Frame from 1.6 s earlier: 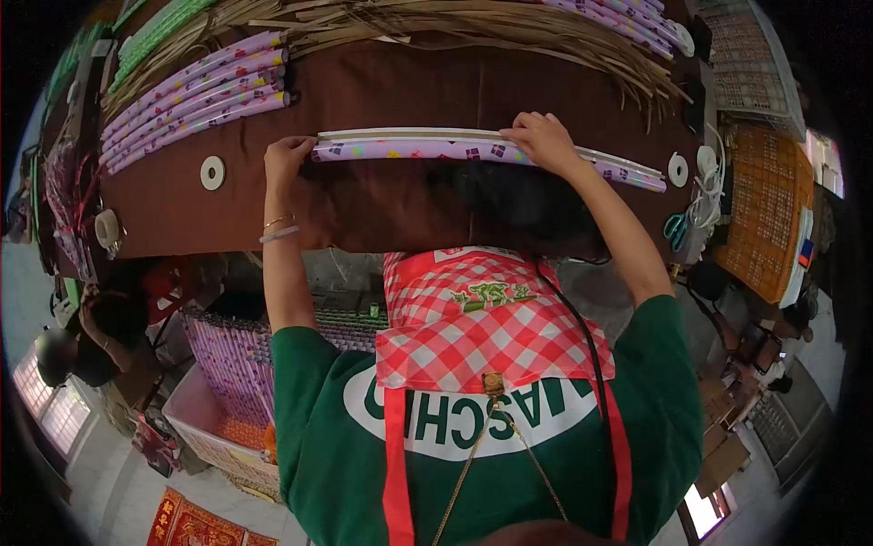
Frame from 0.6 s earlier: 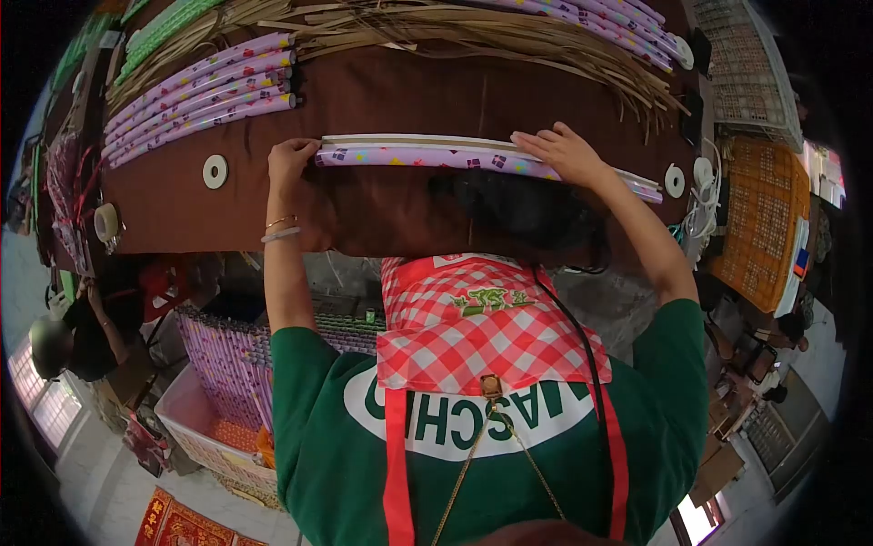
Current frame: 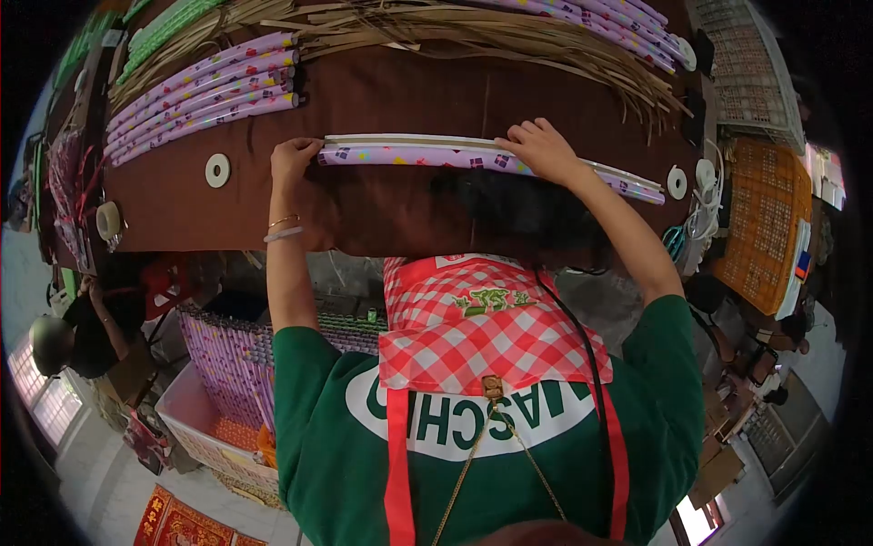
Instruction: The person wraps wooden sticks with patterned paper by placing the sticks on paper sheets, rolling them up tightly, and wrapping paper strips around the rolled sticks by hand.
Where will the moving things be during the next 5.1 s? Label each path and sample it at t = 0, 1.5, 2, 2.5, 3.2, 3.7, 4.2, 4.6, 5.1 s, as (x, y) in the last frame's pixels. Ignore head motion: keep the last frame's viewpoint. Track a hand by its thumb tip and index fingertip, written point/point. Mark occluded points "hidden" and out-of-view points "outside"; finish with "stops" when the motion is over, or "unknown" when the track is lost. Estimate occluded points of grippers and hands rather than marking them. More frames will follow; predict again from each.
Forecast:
purple patterned paper-wrapped stick: (494, 158) (491, 157) (493, 156) (518, 154) (532, 156) (534, 156) (542, 157) (547, 156) (558, 158)
thin brown strip: (487, 145) (487, 145) (486, 144) (520, 147) (532, 145) (535, 148) (543, 148) (548, 147) (560, 150)
left hand: (318, 141)/(315, 142) (319, 141)/(316, 141) (318, 140)/(317, 141) (342, 135)/(338, 135) (368, 133)/(361, 132) (373, 135)/(365, 134) unknown
right hand: (523, 152)/(501, 140) (498, 148)/(504, 135) (481, 145)/(487, 131) (447, 140)/(458, 126) (513, 143)/(528, 130) (407, 135)/(422, 121) (415, 136)/(428, 120) (459, 139)/(472, 122) (461, 136)/(471, 122)

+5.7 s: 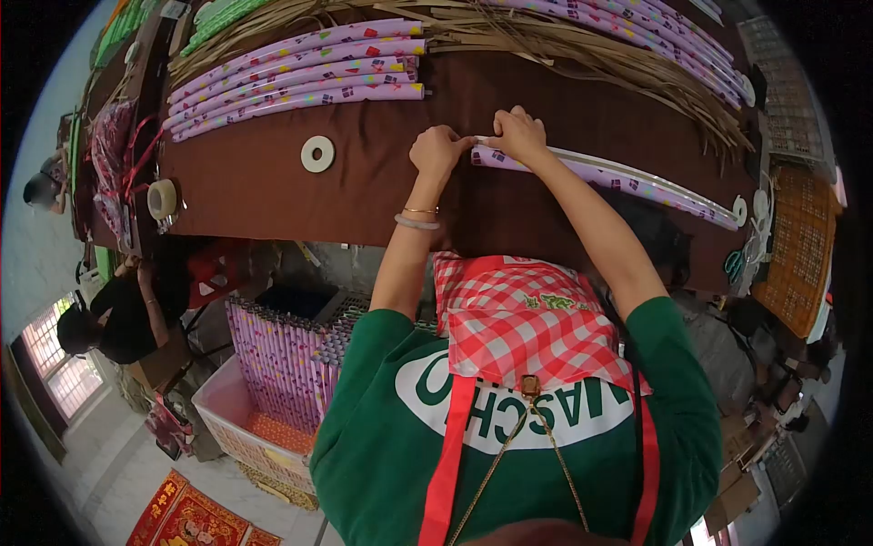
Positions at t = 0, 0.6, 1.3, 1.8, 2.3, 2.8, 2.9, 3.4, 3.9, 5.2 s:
purple patterned paper-wrapped stick: (617, 177) (617, 178) (584, 165) (564, 178) (572, 187) (562, 188) (563, 188) (552, 187) (544, 189) (545, 189)
thin brown strip: (618, 169) (617, 166) (581, 155) (565, 169) (574, 177) (564, 178) (565, 178) (554, 177) (546, 179) (546, 182)
left hand: (475, 143)/(452, 144) (468, 139)/(449, 140) (517, 156)/(524, 141) (475, 174)/(487, 154) (470, 179)/(488, 161) (460, 181)/(473, 162) (461, 180)/(473, 162) (457, 183)/(469, 163) (458, 182)/(460, 163) (466, 185)/(465, 168)
right hand: (490, 145)/(501, 133) (592, 155)/(599, 145) (590, 160)/(589, 153) (602, 191)/(599, 185) (681, 217)/(679, 212) (705, 231)/(705, 226) (701, 234)/(703, 228) (648, 228)/(655, 211) (646, 227)/(649, 212) (641, 229)/(645, 212)

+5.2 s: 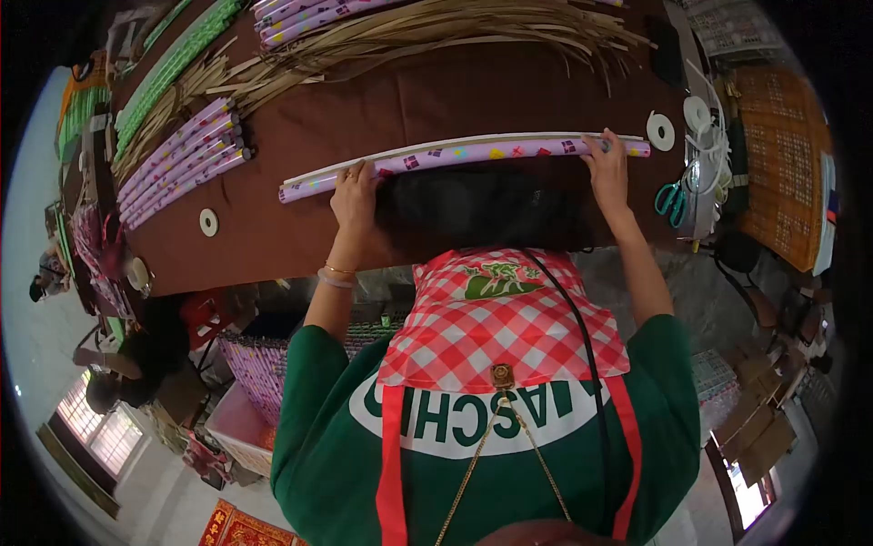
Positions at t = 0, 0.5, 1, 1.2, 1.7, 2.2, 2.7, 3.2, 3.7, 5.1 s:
purple patterned paper-wrapped stick: (461, 152) (459, 150) (457, 152) (455, 153) (460, 149) (469, 147) (469, 145) (485, 132) (514, 77) (528, 69)
left hand: (378, 179)/(370, 163) (377, 175)/(370, 154) (383, 179)/(370, 159) (382, 179)/(373, 158) (444, 162)/(453, 151) (460, 160)/(460, 149) (464, 158)/(463, 145) (469, 140)/(474, 125) (490, 100)/(494, 81) (493, 150)/(496, 129)
right hand: (590, 156)/(588, 136) (564, 155)/(567, 135) (551, 157)/(554, 143) (550, 157)/(553, 143) (551, 154)/(553, 139) (554, 152)/(556, 136) (553, 147)/(553, 131) (561, 129)/(558, 115) (604, 93)/(609, 72) (513, 105)/(510, 73)

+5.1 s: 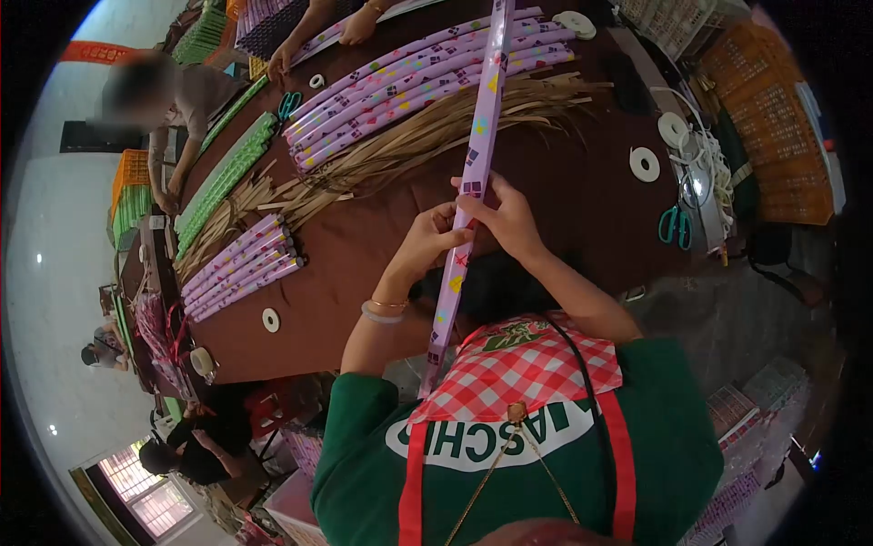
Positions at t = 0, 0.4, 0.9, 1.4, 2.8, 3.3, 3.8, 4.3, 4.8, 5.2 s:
purple patterned paper-wrapped stick: (477, 164) (468, 167) (467, 162) (478, 145) (462, 157) (474, 177) (471, 181) (466, 190) (482, 196) (475, 207)
left hand: (470, 233)/(471, 216) (463, 233)/(466, 218) (468, 238)/(463, 215) (472, 238)/(468, 217) (454, 245)/(455, 225) (466, 265)/(468, 240) (463, 272)/(467, 259) (459, 281)/(469, 254) (473, 282)/(473, 262) (466, 288)/(468, 274)
right hand: (468, 196)/(466, 171) (496, 194)/(501, 155) (460, 210)/(474, 154) (471, 165)/(512, 118) (433, 210)/(433, 158) (465, 175)/(488, 111) (473, 137)/(501, 89) (499, 130)/(474, 109) (503, 106)/(483, 102) (524, 95)/(483, 101)

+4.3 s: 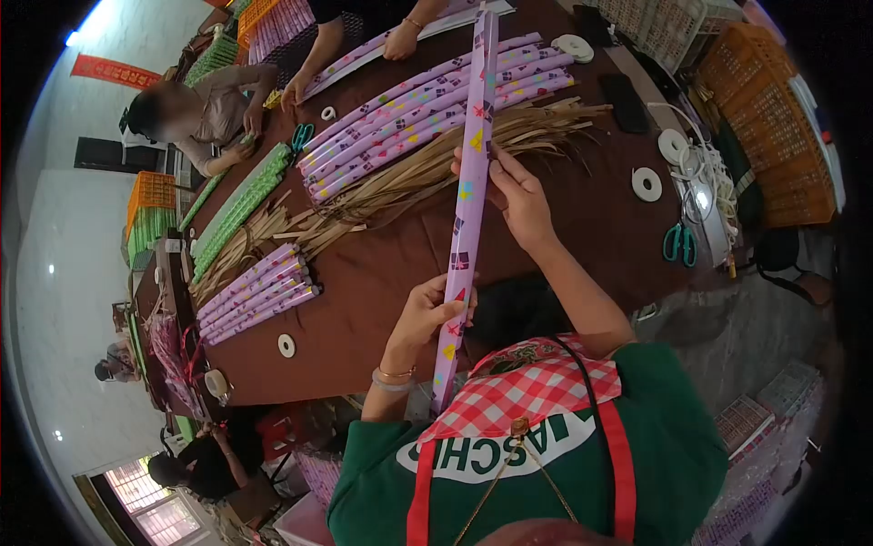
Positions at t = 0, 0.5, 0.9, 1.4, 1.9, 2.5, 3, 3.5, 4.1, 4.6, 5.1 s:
purple patterned paper-wrapped stick: (468, 218) (483, 223) (477, 234) (481, 240) (484, 252) (478, 260) (470, 274) (470, 281) (468, 289) (472, 295) (470, 298)
left hand: (464, 304)/(474, 279) (478, 306)/(478, 287) (472, 312)/(474, 299) (474, 316)/(475, 298) (474, 326)/(477, 314) (466, 335)/(469, 314) (463, 345)/(465, 334) (461, 351)/(465, 340) (455, 355)/(458, 334) (456, 359)/(458, 349) (454, 364)/(456, 352)
right hand: (495, 161)/(472, 143) (497, 138)/(480, 136) (516, 127)/(479, 135) (513, 118)/(480, 135) (528, 116)/(489, 132) (507, 121)/(487, 127) (524, 125)/(486, 129) (529, 118)/(494, 120) (529, 118)/(496, 122) (542, 115)/(509, 117) (546, 112)/(511, 122)

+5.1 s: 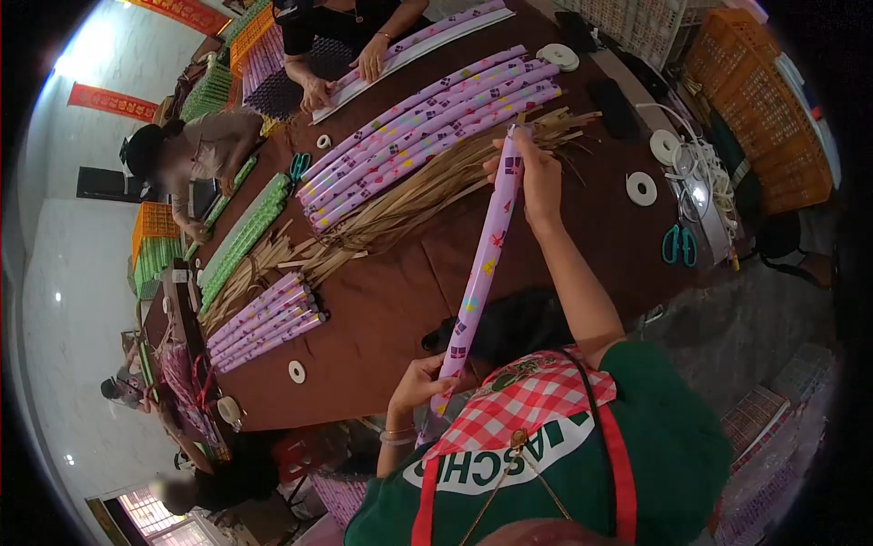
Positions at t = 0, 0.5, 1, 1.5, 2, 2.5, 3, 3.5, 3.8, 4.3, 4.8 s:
purple patterned paper-wrapped stick: (468, 318) (464, 329) (461, 331) (449, 325) (436, 313) (426, 279) (423, 271) (418, 269) (391, 268) (286, 264) (332, 256)
left hand: (458, 382)/(459, 371) (449, 388)/(450, 380) (446, 394)/(448, 388) (446, 379)/(453, 369) (437, 357)/(444, 350) (429, 324)/(436, 315) (427, 324)/(436, 314) (420, 321)/(430, 315) (396, 305)/(408, 285) (273, 253)/(284, 244) (349, 261)/(346, 249)
right hand: (526, 133)/(495, 146) (547, 138)/(510, 154) (546, 137)/(503, 156) (465, 203)/(458, 210) (438, 301)/(434, 304) (427, 313)/(428, 308) (427, 266)/(423, 262) (421, 272)/(419, 270) (435, 270)/(427, 264) (434, 282)/(426, 275) (343, 264)/(340, 245)

